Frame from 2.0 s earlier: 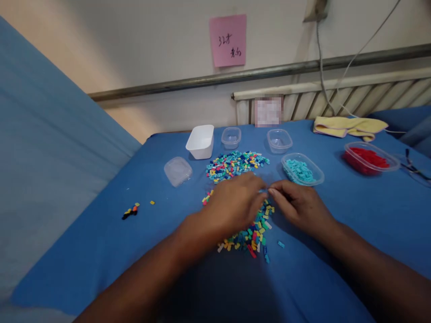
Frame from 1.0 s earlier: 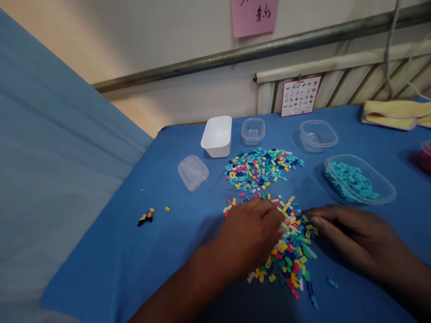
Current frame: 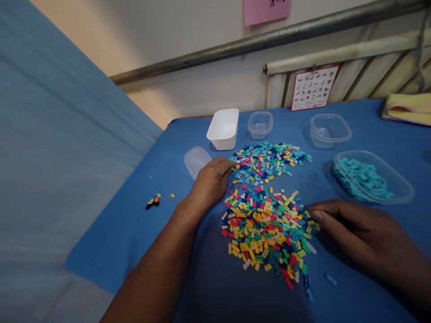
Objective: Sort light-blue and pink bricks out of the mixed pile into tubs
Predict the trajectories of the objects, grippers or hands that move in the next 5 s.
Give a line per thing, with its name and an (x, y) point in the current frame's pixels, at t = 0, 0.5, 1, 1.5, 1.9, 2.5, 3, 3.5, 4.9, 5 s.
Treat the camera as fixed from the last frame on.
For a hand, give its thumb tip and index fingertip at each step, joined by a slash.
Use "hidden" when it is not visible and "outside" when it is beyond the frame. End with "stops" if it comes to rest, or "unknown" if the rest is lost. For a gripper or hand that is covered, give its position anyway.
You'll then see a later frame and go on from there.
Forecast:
left hand: (231, 169)/(240, 166) (227, 172)/(235, 170) (233, 178)/(241, 170) (236, 180)/(243, 172) (236, 175)/(240, 171) (229, 174)/(238, 171) (233, 178)/(234, 181) (228, 179)/(233, 181) (245, 176)/(250, 176) (244, 178)/(250, 178)
right hand: (316, 218)/(309, 215) (313, 221)/(303, 215) (312, 222)/(301, 216) stops

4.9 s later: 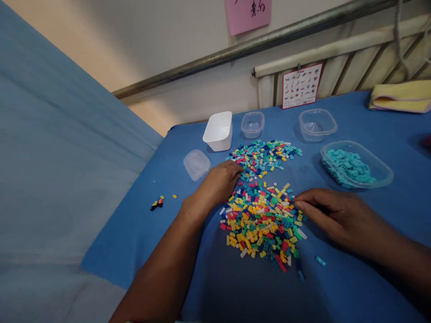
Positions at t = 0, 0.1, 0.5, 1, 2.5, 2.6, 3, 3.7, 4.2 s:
left hand: (239, 174)/(244, 174) (238, 176)/(245, 175) (237, 180)/(246, 178) (243, 170)/(239, 163) (242, 180)/(249, 177) (243, 179)/(250, 177) (236, 175)/(242, 175) (241, 180)/(244, 183) (243, 177)/(242, 179)

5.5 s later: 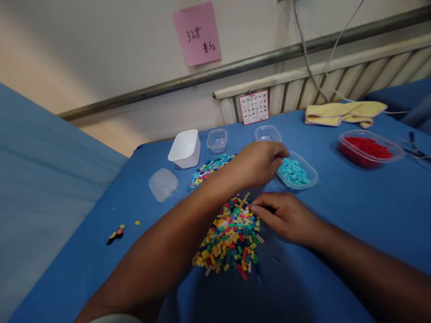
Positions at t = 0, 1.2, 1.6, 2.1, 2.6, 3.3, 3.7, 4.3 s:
left hand: (280, 161)/(290, 159) (217, 192)/(216, 195) (220, 189)/(227, 187) (223, 195)/(228, 194) (223, 194)/(226, 196) (226, 198)/(232, 199) (229, 189)/(235, 189) (234, 188)/(234, 190)

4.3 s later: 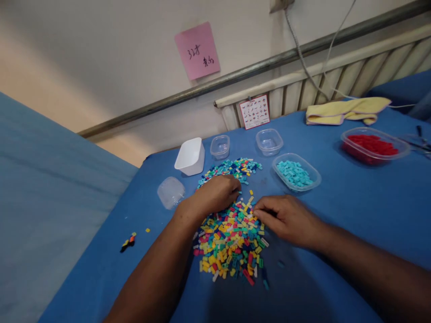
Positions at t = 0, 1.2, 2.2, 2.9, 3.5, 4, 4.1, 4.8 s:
left hand: (237, 192)/(237, 195) (225, 197)/(237, 196) (212, 195)/(226, 186) (204, 194)/(220, 186) (208, 199)/(224, 191) (206, 197)/(214, 193) (210, 200)/(217, 196) (198, 189)/(204, 186)
right hand: (255, 213)/(257, 220) (256, 215)/(259, 224) (254, 224)/(243, 207) (255, 218)/(247, 207) (254, 219)/(247, 208) (256, 220)/(249, 208) stops

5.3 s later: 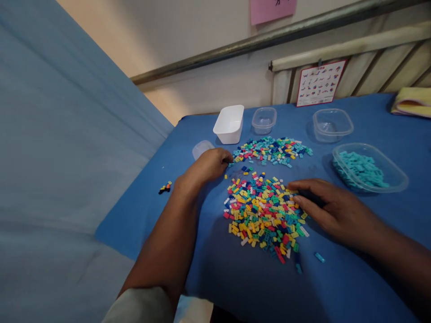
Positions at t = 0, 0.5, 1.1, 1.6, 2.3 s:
left hand: (224, 165)/(233, 163) (228, 169)/(235, 168) (223, 171)/(233, 164) (233, 171)/(239, 169) (370, 165)/(372, 167)
right hand: (296, 199)/(288, 187) (296, 200)/(287, 188) (297, 201)/(288, 188) (295, 200)/(287, 188) (286, 200)/(277, 192)

